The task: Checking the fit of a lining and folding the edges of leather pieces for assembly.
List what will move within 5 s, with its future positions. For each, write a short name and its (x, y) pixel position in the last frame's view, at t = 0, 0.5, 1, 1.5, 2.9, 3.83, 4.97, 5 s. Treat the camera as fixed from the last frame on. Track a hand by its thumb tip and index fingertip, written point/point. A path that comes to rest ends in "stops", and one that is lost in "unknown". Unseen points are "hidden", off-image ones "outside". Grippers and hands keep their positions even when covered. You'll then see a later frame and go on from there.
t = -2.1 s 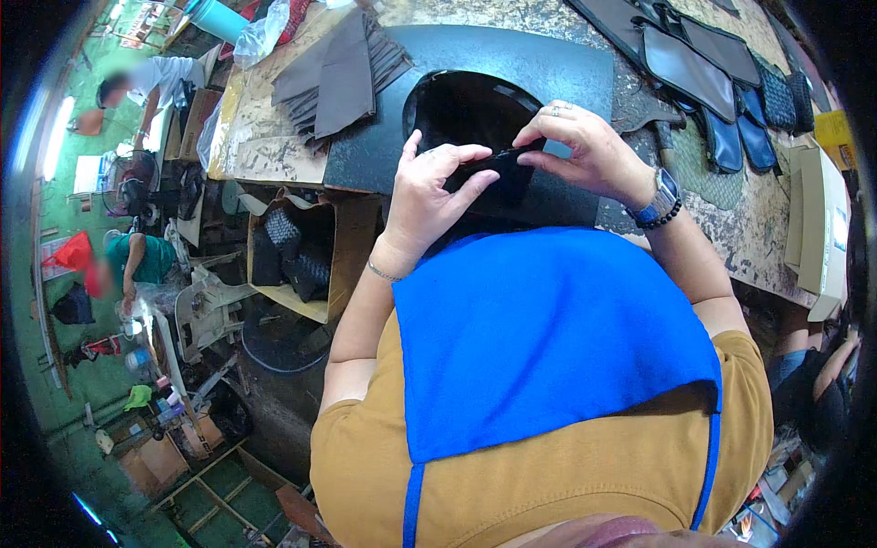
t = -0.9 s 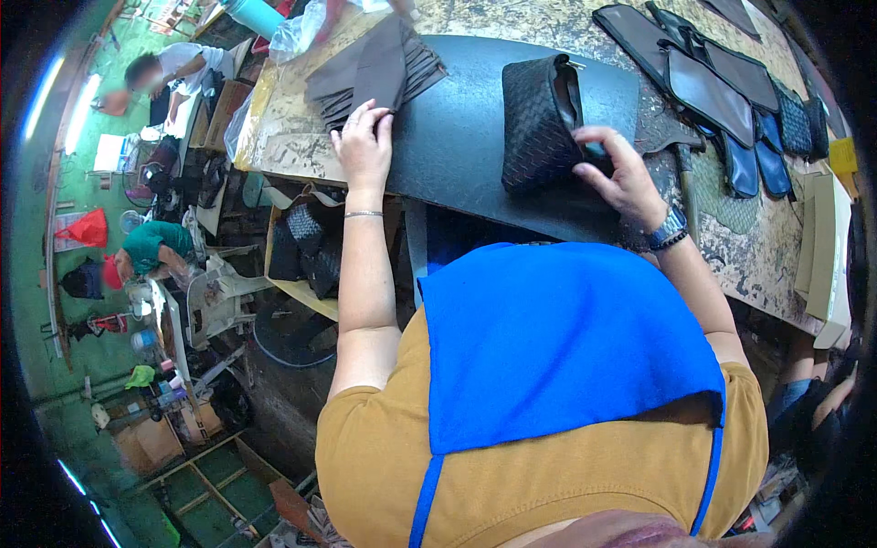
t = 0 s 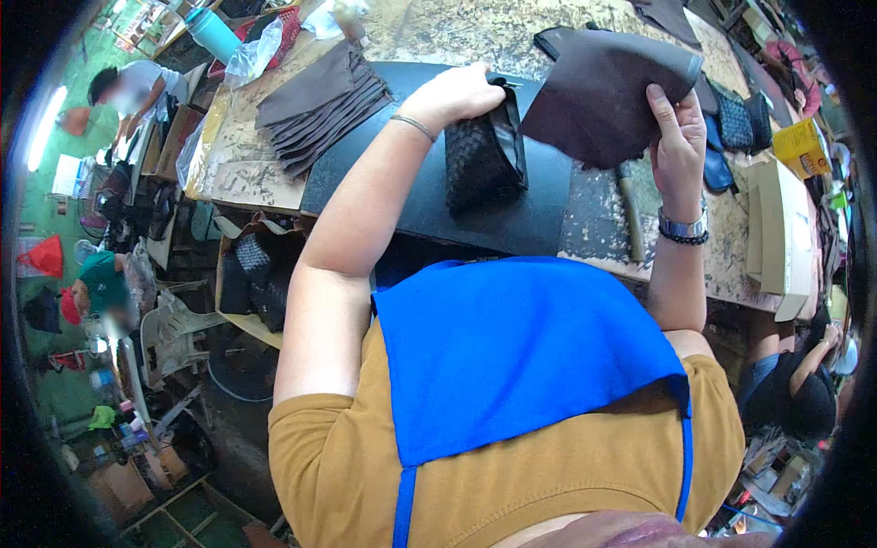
black woven leather pouch: (485, 153) (479, 158) (482, 171) (495, 186) (485, 189) stops
brown fabric lining: (606, 99) (475, 72) (472, 134) (488, 151) (487, 151) (488, 163) stops
left hand: (491, 90)/(484, 69) (420, 125)/(432, 91) (447, 139)/(451, 116) (459, 153)/(464, 153) (467, 161)/(461, 160) (455, 160)/(446, 163) (450, 157)/(439, 162) (450, 155)/(439, 161)
right hand: (656, 89)/(653, 65) (492, 74)/(490, 56) (468, 145)/(483, 156) (491, 149)/(498, 154) (478, 161)/(498, 157) (481, 140)/(488, 135) (483, 149)/(489, 146) (482, 148)/(489, 144)

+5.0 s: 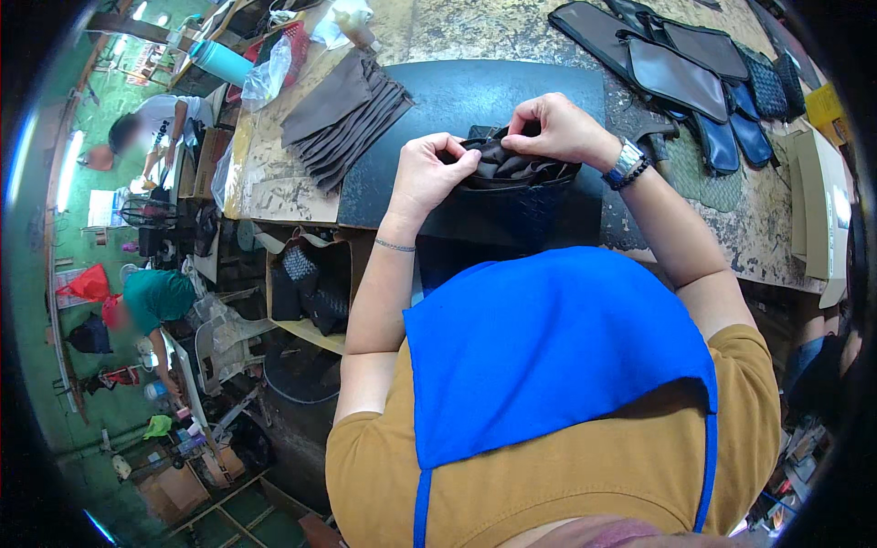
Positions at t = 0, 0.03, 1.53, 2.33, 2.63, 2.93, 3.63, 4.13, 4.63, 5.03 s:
black woven leather pouch: (513, 189) (512, 188) (511, 187) (505, 127) (507, 173) (507, 184) stops
brown fabric lining: (510, 164) (510, 163) (508, 160) (502, 116) (503, 157) (509, 169) (501, 155) (503, 158) stops
left hand: (477, 155)/(466, 161) (476, 153)/(466, 159) (473, 139)/(453, 136) (465, 129)/(455, 108) (468, 142)/(453, 112) (495, 163)/(481, 145) (494, 160)/(483, 139) (491, 153)/(482, 142) (480, 160)/(479, 148) (480, 168)/(496, 151)
right hand: (508, 143)/(515, 138) (508, 142)/(515, 136) (507, 136)/(494, 112) (536, 147)/(536, 152) (535, 194)/(537, 166) (514, 147)/(508, 123) (524, 160)/(528, 136) (517, 141)/(521, 130) (526, 139)/(533, 131) (522, 149)/(531, 145)

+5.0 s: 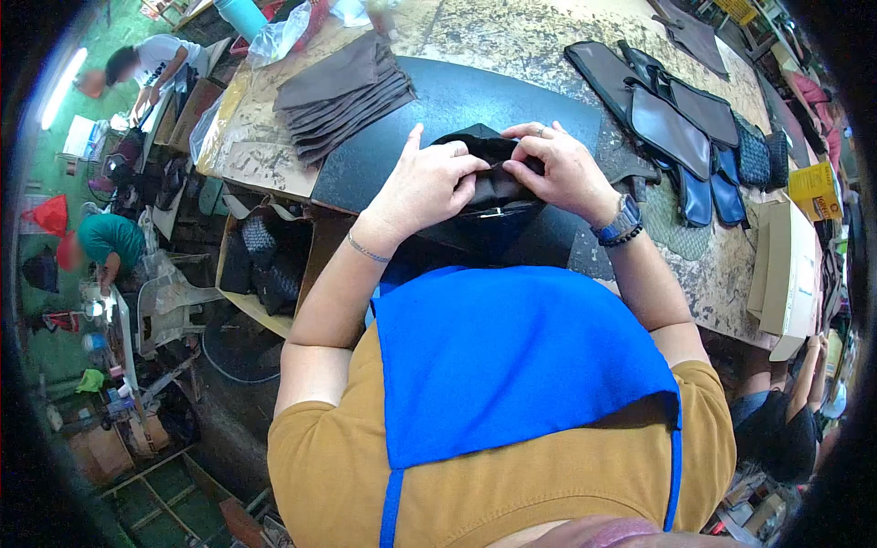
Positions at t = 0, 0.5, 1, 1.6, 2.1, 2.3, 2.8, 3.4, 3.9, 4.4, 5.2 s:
black woven leather pouch: (493, 200) (490, 196) (488, 192) (486, 193) (484, 192) (484, 191) (484, 190) (489, 193) (489, 192) (486, 191) (515, 178)
brown fabric lining: (493, 178) (491, 175) (487, 173) (484, 174) (482, 173) (483, 173) (483, 176) (487, 180) (489, 177) (485, 177) (515, 166)
left hand: (468, 177)/(487, 164) (473, 161)/(460, 158) (467, 147)/(457, 145) (461, 144)/(453, 143) (465, 137)/(452, 140) (470, 136)/(463, 135) (478, 132)/(471, 128) (484, 144)/(480, 134) (483, 137)/(477, 136) (482, 141)/(473, 141) (501, 138)/(483, 113)
right hand: (512, 168)/(521, 165) (504, 151)/(514, 146) (503, 146)/(514, 145) (499, 143)/(511, 142) (500, 138)/(512, 140) (499, 140)/(512, 141) (513, 142)/(522, 142) (511, 147)/(522, 143) (512, 140)/(520, 140) (508, 142)/(520, 144) (529, 127)/(528, 114)

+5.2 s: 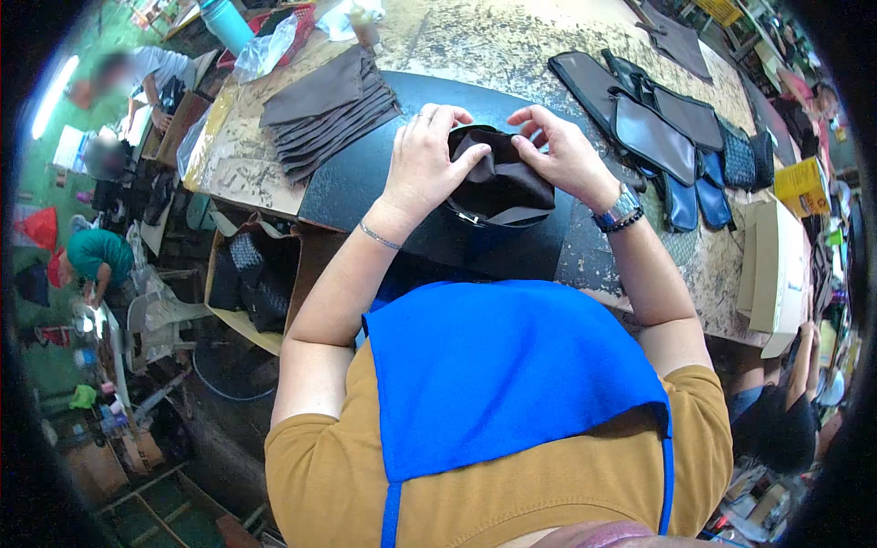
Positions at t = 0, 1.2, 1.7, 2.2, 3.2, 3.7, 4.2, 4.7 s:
black woven leather pouch: (502, 192) (501, 190) (502, 185) (450, 183) (448, 186) (449, 188) stops
brown fabric lining: (502, 179) (500, 175) (503, 175) (459, 176) (454, 177) stops
left hand: (488, 152)/(469, 128) (479, 135)/(476, 136) (456, 158)/(459, 138) (444, 168)/(438, 159) (435, 159)/(420, 164) (436, 162)/(426, 163) (434, 158)/(434, 155) (439, 164)/(430, 163)
right hand: (515, 140)/(514, 127) (501, 123)/(496, 116) (512, 126)/(519, 124) (505, 154)/(508, 157) (500, 158)/(500, 160) (503, 162)/(505, 165) (501, 163)/(508, 166) (492, 164)/(497, 164)

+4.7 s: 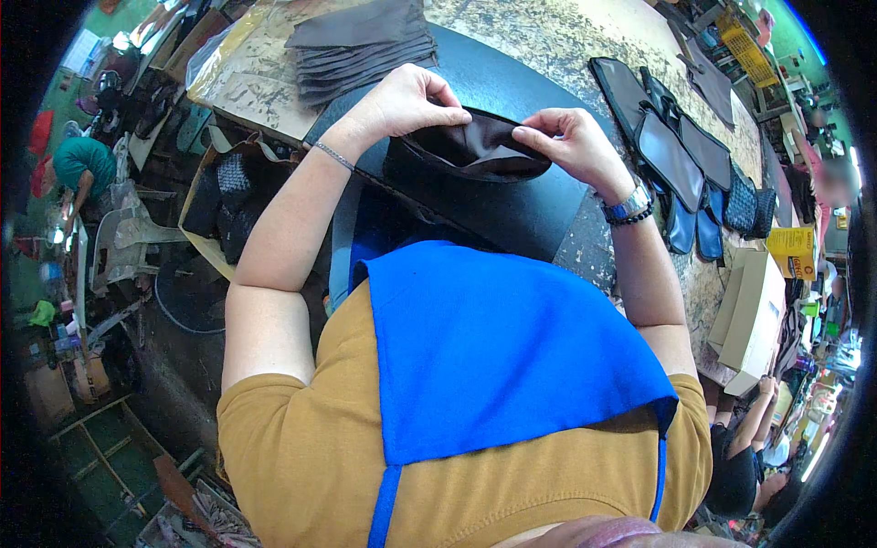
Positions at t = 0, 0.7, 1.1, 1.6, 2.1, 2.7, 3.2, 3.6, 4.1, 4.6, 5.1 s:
black woven leather pouch: (469, 153) (470, 155) (469, 154) (468, 155) (464, 159) (468, 167) (469, 166) (456, 173) (456, 177) (463, 180) (468, 186)
brown fabric lining: (477, 144) (477, 147) (474, 146) (470, 153) (466, 153) (469, 163) (470, 163) (457, 164) (459, 167) (463, 171) (468, 180)
left hand: (466, 122)/(456, 119) (465, 117)/(453, 117) (464, 116)/(455, 113) (465, 122)/(457, 121) (439, 121)/(435, 116) (447, 121)/(441, 118) (424, 140)/(408, 127) (414, 144)/(418, 133) (415, 144)/(446, 106) (424, 146)/(458, 102) (439, 147)/(467, 101)
right hand: (519, 135)/(521, 137) (506, 128)/(509, 130) (496, 127)/(499, 123) (484, 124)/(490, 124) (485, 119)/(490, 117) (471, 124)/(474, 118) (472, 125)/(478, 121) (478, 142)/(481, 141) (479, 141)/(480, 145) (466, 139)/(467, 135) (449, 136)/(451, 128)

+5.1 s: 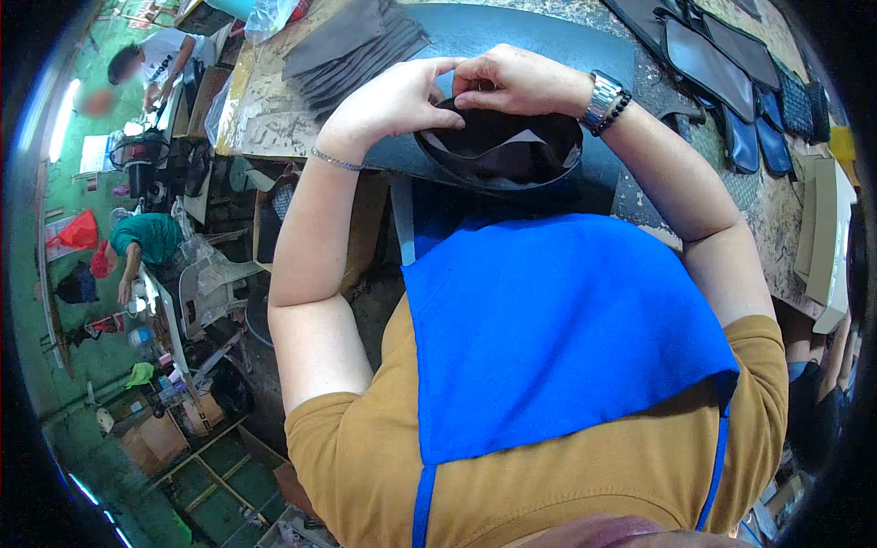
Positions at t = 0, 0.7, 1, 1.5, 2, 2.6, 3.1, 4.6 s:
black woven leather pouch: (500, 151) (506, 83) (518, 99) (517, 134) (517, 135) (525, 147) stops
brown fabric lining: (499, 145) (505, 72) (518, 93) (511, 137) (504, 139) (506, 144) (513, 155) (507, 141)
left hand: (456, 122)/(468, 65) (454, 66)/(410, 16) (472, 107)/(428, 53) (477, 111)/(471, 93) (462, 114)/(465, 106) (460, 116)/(470, 107) (480, 120)/(484, 115) (465, 120)/(471, 73)
right hand: (462, 107)/(463, 98) (545, 38)/(539, 18) (566, 98)/(571, 38) (496, 99)/(496, 76) (503, 110)/(508, 103) (499, 99)/(505, 93) (500, 105)/(506, 99) (519, 100)/(530, 93)

